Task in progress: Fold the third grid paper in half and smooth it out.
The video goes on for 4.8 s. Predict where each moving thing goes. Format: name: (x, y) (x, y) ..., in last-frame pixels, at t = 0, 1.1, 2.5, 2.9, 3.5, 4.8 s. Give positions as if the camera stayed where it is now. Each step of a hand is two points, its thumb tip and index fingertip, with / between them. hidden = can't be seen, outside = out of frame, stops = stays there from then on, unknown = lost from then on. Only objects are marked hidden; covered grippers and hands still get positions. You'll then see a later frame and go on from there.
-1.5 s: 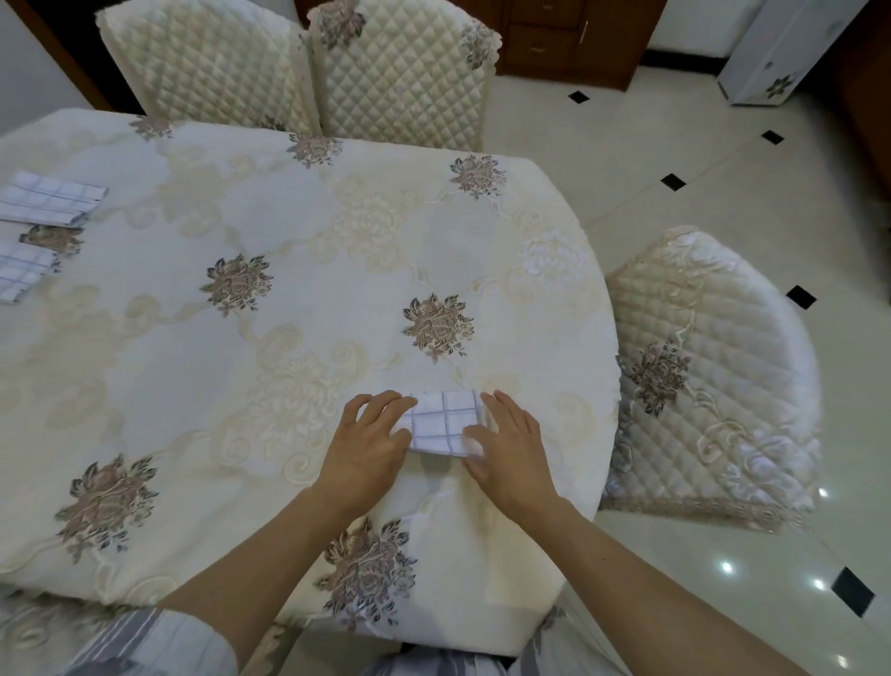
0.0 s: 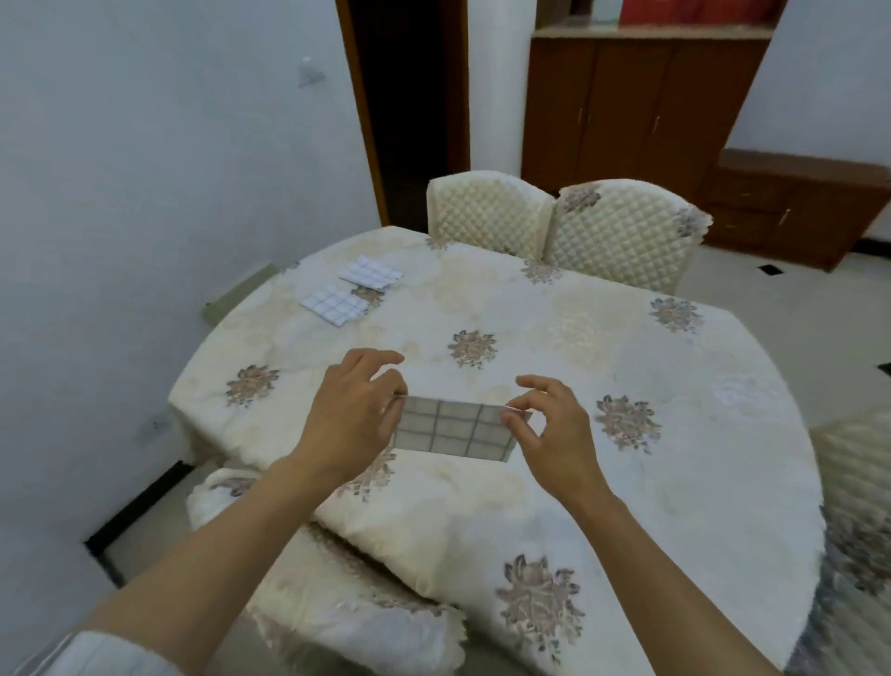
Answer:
folded white grid paper: (454, 428) (340, 368) (281, 304) (288, 315) (291, 344) (306, 338)
left hand: (397, 403)/(397, 400) (300, 341)/(299, 339) (261, 286)/(259, 281) (258, 306)/(256, 301) (242, 349)/(268, 325) (267, 343)/(265, 332)
right hand: (507, 412)/(507, 417) (374, 362)/(370, 365) (302, 306)/(294, 301) (296, 335)/(293, 327) (280, 362)/(327, 343) (302, 355)/(327, 353)

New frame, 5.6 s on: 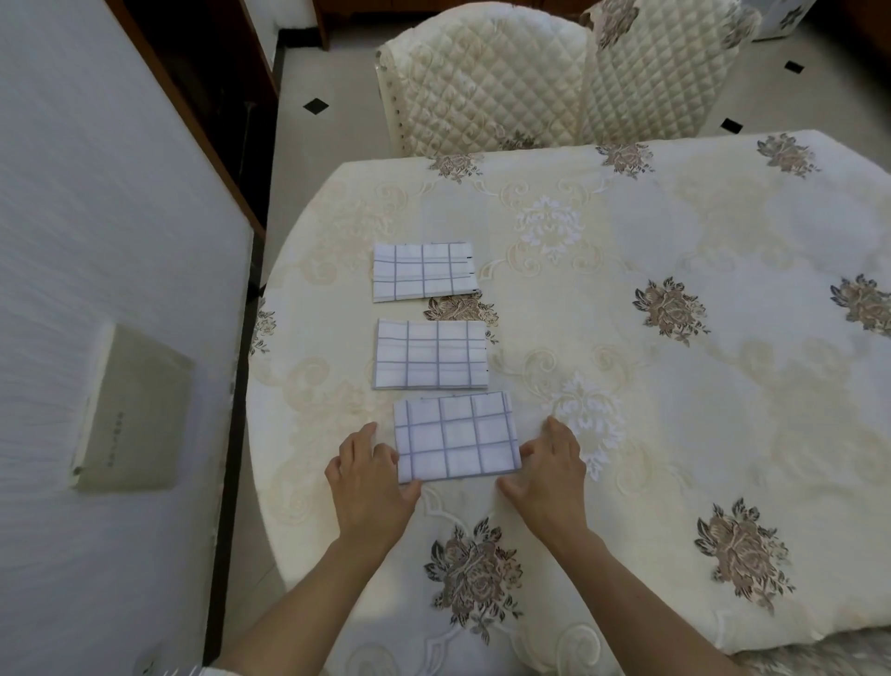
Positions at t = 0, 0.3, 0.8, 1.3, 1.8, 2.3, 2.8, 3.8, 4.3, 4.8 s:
left hand: (418, 480)/(397, 466) (419, 477)/(394, 458) (388, 410)/(357, 387) (390, 385)/(372, 376) (399, 387)/(387, 377) (400, 394)/(390, 381) (400, 396)/(389, 382) (377, 333)/(362, 317) (383, 309)/(361, 273) (387, 315)/(370, 275)
right hand: (502, 479)/(518, 459) (493, 470)/(523, 447) (482, 402)/(516, 369) (457, 382)/(489, 373) (508, 348)/(497, 369) (506, 363)/(498, 377) (512, 366)/(506, 389) (501, 300)/(500, 305) (465, 299)/(479, 272) (474, 301)/(474, 277)

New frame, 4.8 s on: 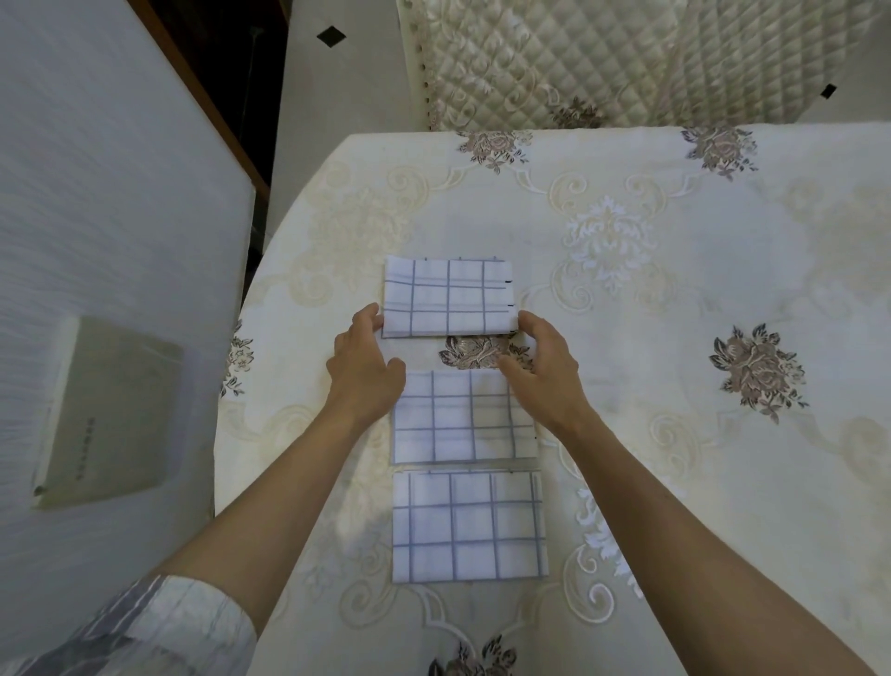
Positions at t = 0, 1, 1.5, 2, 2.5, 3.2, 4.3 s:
folded white grid paper: (448, 297) (457, 318) stops
left hand: (392, 360)/(373, 304) (401, 387)/(384, 333) (426, 380)/(418, 348) (425, 383)/(408, 337) (430, 386)/(419, 340) (427, 379)/(425, 343) (395, 382)/(396, 341)
right hand: (506, 354)/(509, 318) (514, 382)/(527, 340) (492, 382)/(498, 344) (482, 381)/(495, 334) (453, 391)/(456, 351) (485, 381)/(487, 351) (516, 360)/(525, 341)

